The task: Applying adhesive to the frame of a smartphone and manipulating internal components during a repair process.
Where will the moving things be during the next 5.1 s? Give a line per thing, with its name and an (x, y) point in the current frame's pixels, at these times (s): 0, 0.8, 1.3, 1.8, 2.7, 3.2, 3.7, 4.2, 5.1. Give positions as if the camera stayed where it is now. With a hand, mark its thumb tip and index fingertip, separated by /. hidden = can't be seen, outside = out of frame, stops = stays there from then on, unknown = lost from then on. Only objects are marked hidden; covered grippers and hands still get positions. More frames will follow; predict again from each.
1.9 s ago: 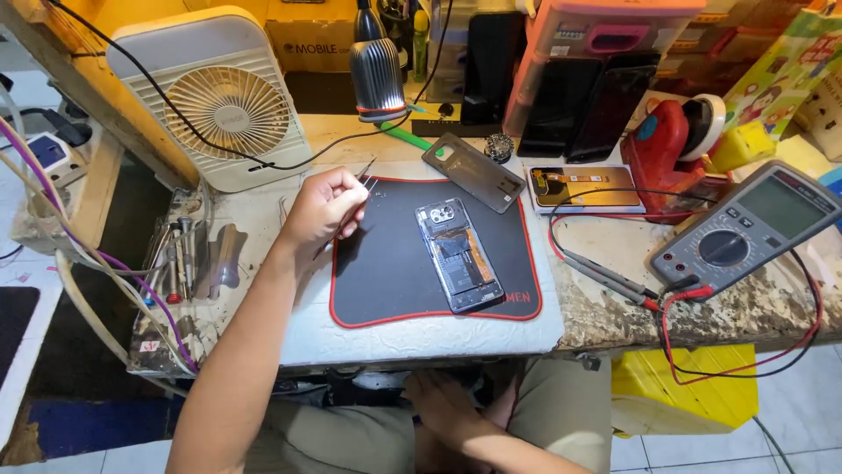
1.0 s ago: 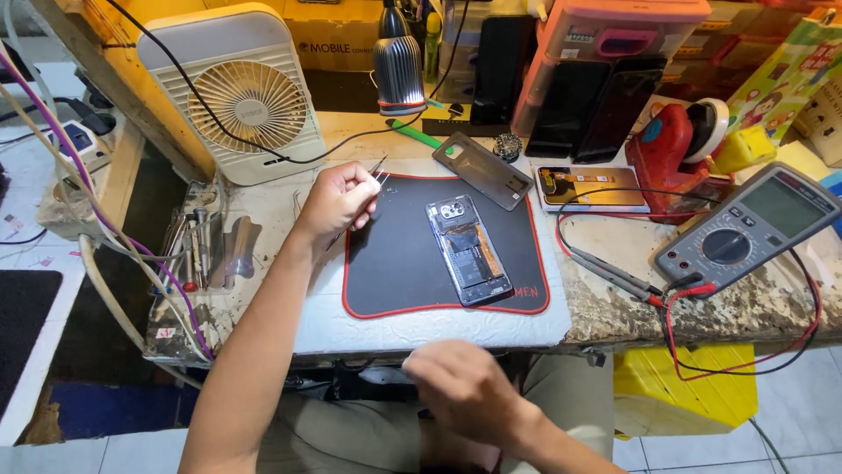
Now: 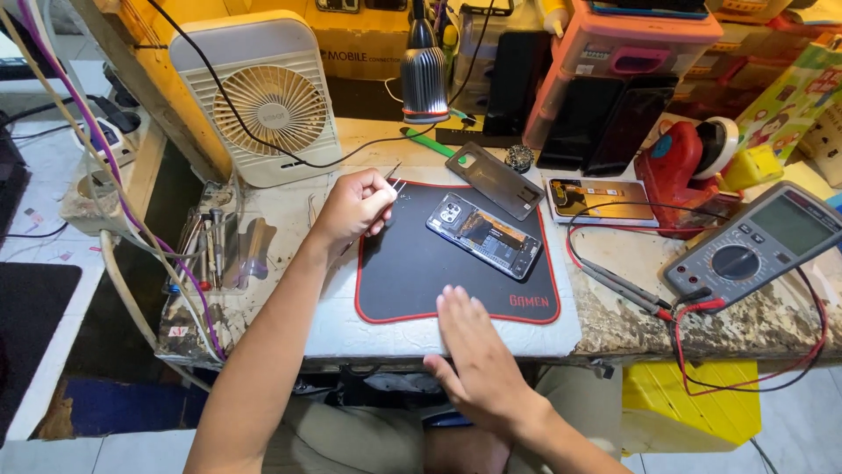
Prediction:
opened smartphone without back cover: (483, 237) (483, 237) (483, 237) (483, 237) (483, 237) (500, 223) (491, 206) (482, 228) (483, 231)
straight metal tweezers: (379, 205) (383, 200) (380, 197) (384, 203) (385, 203) (390, 207) (413, 230) (432, 255) (431, 258)
left hand: (393, 195)/(383, 205) (394, 195)/(385, 206) (393, 192)/(385, 203) (396, 197)/(388, 208) (395, 198)/(398, 203) (398, 203)/(400, 211) (423, 224)/(422, 233) (439, 258)/(432, 264) (442, 257)/(429, 265)
right hand: (427, 359)/(439, 301) (386, 403)/(389, 358) (407, 421)/(397, 413) (434, 408)/(421, 390) (536, 335)/(495, 336) (493, 256)/(515, 219) (491, 269)/(513, 222) (474, 253)/(508, 247) (464, 249)/(503, 241)

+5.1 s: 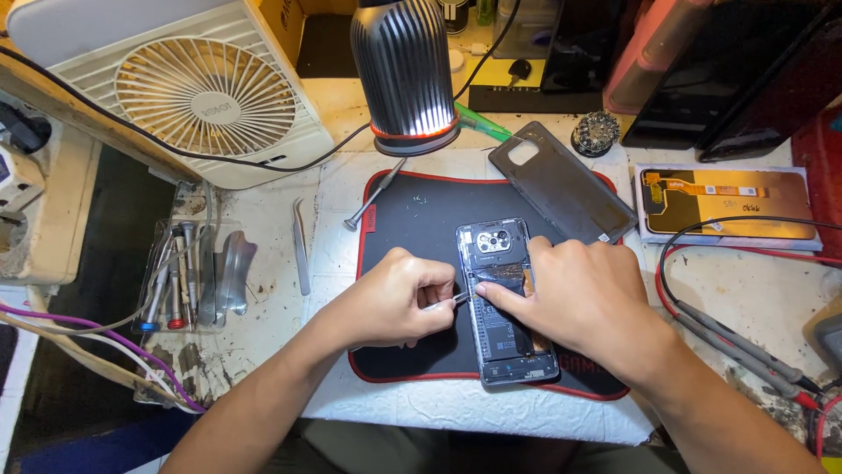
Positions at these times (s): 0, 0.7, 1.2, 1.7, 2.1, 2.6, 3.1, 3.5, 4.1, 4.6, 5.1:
opened smartphone without back cover: (507, 303) (506, 305) (505, 306) (506, 306) (510, 306) (509, 306) (508, 308) (510, 308) (509, 307) (510, 311) (498, 332)
straight metal tweezers: (438, 307) (437, 308) (438, 311) (436, 307) (439, 306) (437, 307) (434, 306) (430, 285) (431, 284) (423, 281) (435, 298)
left hand: (454, 304)/(435, 319) (453, 306)/(438, 323) (452, 304)/(437, 320) (455, 300)/(435, 317) (457, 304)/(435, 318) (456, 300)/(438, 315) (453, 299)/(439, 313) (451, 272)/(439, 288) (450, 272)/(443, 289) (436, 264)/(438, 282) (452, 285)/(452, 293)
right hand: (487, 291)/(548, 272) (485, 286)/(545, 267) (485, 288)/(544, 266) (486, 287)/(543, 266) (486, 287)/(542, 266) (484, 286)/(541, 265) (485, 287)/(541, 264) (485, 287)/(541, 263) (488, 286)/(540, 263) (485, 288)/(492, 212) (483, 301)/(510, 242)

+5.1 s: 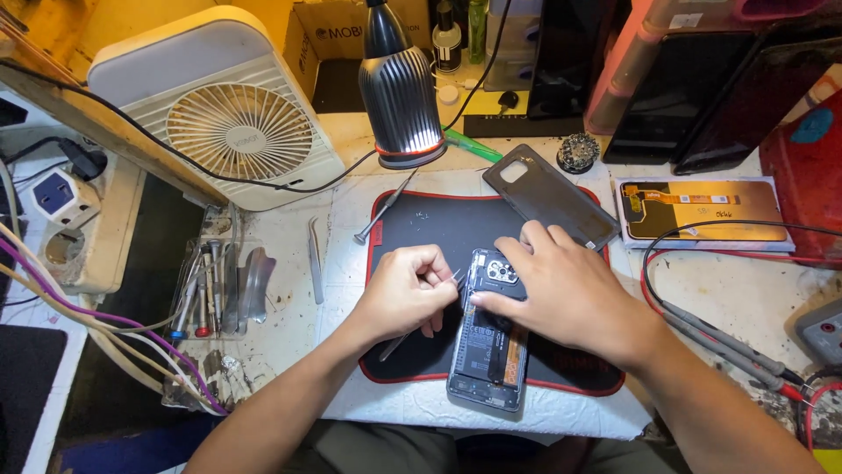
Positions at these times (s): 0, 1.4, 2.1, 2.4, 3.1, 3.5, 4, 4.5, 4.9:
straight metal tweezers: (435, 300) (449, 314) (453, 311) (454, 311) stops
left hand: (450, 288)/(450, 295) (465, 287)/(457, 302) stops
right hand: (479, 301)/(504, 249) (499, 300)/(507, 252) stops

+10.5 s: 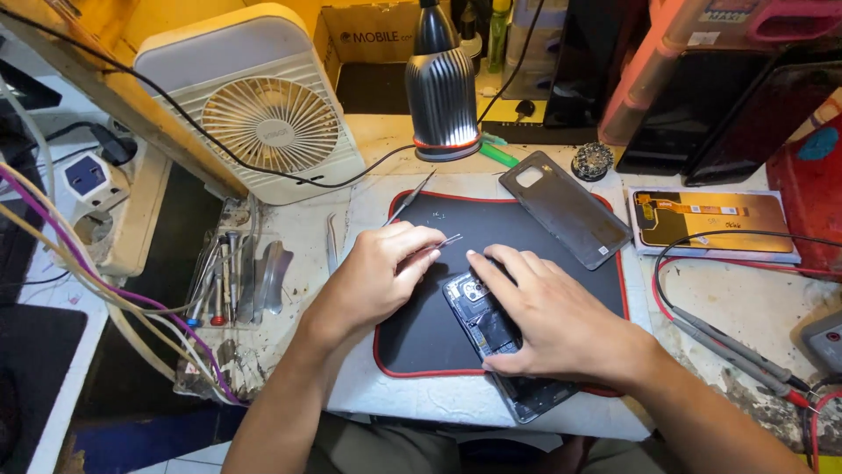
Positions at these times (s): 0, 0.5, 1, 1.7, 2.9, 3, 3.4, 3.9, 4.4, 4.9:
opened smartphone without back cover: (507, 342) (501, 319) (523, 301) (521, 299) (526, 300) (527, 300) (526, 301) (527, 300) (527, 300) (535, 296)
straight metal tweezers: (424, 253) (418, 271) (441, 330) (463, 335) stops
left hand: (431, 249)/(450, 241) (421, 274)/(431, 272) (441, 337)/(455, 331) (449, 341)/(456, 329) (446, 336)/(453, 334) (446, 336)/(452, 334) (447, 337)/(449, 341) (450, 337)/(443, 355) (456, 332)/(451, 342) (459, 327)/(449, 342)
right hand: (486, 366)/(475, 258) (492, 352)/(487, 265) (526, 337)/(496, 272) (524, 338)/(487, 271) (523, 339)/(489, 271) (523, 339)/(489, 271) (523, 339)/(489, 272) (519, 337)/(489, 271) (518, 336)/(488, 271) (493, 338)/(491, 324)

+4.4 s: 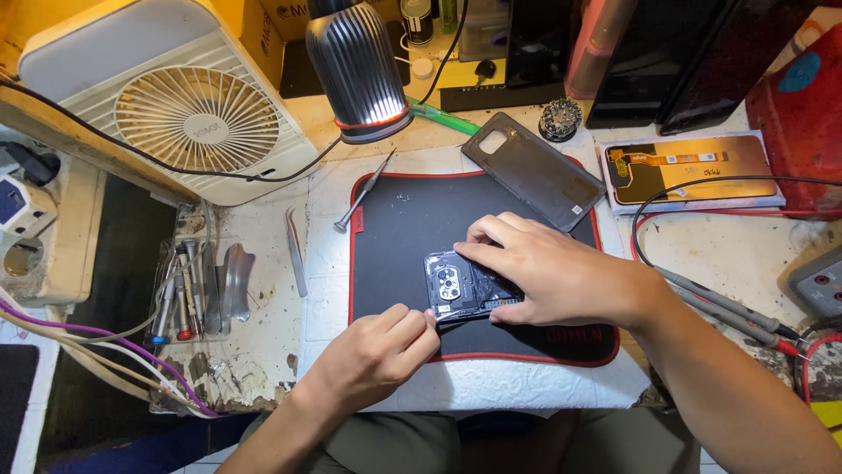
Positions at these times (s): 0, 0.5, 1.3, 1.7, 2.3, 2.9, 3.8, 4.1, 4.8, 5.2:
opened smartphone without back cover: (499, 279) (501, 277) (495, 282) (483, 311) stops
straight metal tweezers: (441, 321) (434, 323) (407, 387) (403, 308) (407, 283) (410, 282) (406, 279) stops
left hand: (425, 322)/(422, 333) (425, 318)/(416, 335) (413, 390)/(413, 383) (407, 305)/(408, 305) (416, 283)/(412, 286) (419, 281)/(410, 288) (418, 278)/(409, 286) stops
right hand: (493, 318)/(455, 253) (460, 326)/(458, 312) (490, 319)/(476, 229) (472, 297)/(479, 216) (454, 266)/(473, 225) stops

